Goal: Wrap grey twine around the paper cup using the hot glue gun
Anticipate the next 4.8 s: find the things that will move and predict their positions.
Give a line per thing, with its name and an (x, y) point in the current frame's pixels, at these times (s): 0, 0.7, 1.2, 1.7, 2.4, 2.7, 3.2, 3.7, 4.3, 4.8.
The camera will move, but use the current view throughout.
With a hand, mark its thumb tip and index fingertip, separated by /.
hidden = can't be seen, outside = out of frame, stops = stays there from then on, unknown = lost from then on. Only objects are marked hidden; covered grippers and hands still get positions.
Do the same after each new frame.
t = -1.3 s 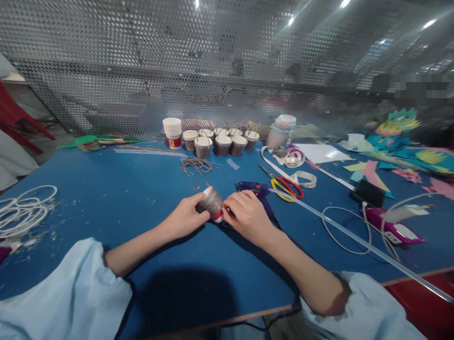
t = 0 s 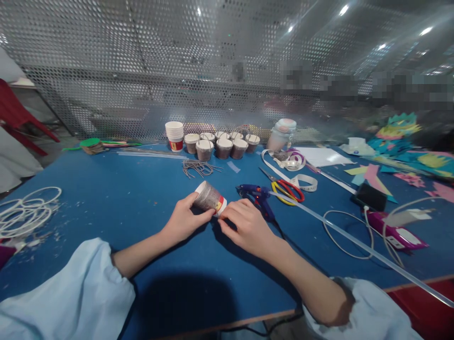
paper cup partly wrapped in grey twine: (210, 199) (199, 192) (203, 193) (205, 195) (207, 197) (207, 196) (208, 198) (210, 199) (209, 198) (212, 201)
dark blue hot glue gun: (257, 195) (260, 197) (255, 193) (248, 203) (250, 203) (253, 203) (253, 205) (255, 203) (252, 208) (258, 195)
left hand: (213, 210)/(210, 205) (205, 194)/(202, 190) (209, 200)/(206, 191) (211, 204)/(207, 197) (211, 207)/(209, 201) (211, 207)/(209, 200) (212, 209)/(210, 202) (212, 211)/(211, 203) (212, 209)/(210, 202) (213, 215)/(213, 205)
right hand: (221, 218)/(221, 221) (264, 210)/(271, 208) (248, 199)/(247, 205) (238, 208)/(236, 211) (240, 208)/(243, 212) (242, 209)/(247, 214) (242, 211)/(250, 216) (244, 209)/(247, 214) (242, 214)/(244, 219) (248, 202)/(261, 214)

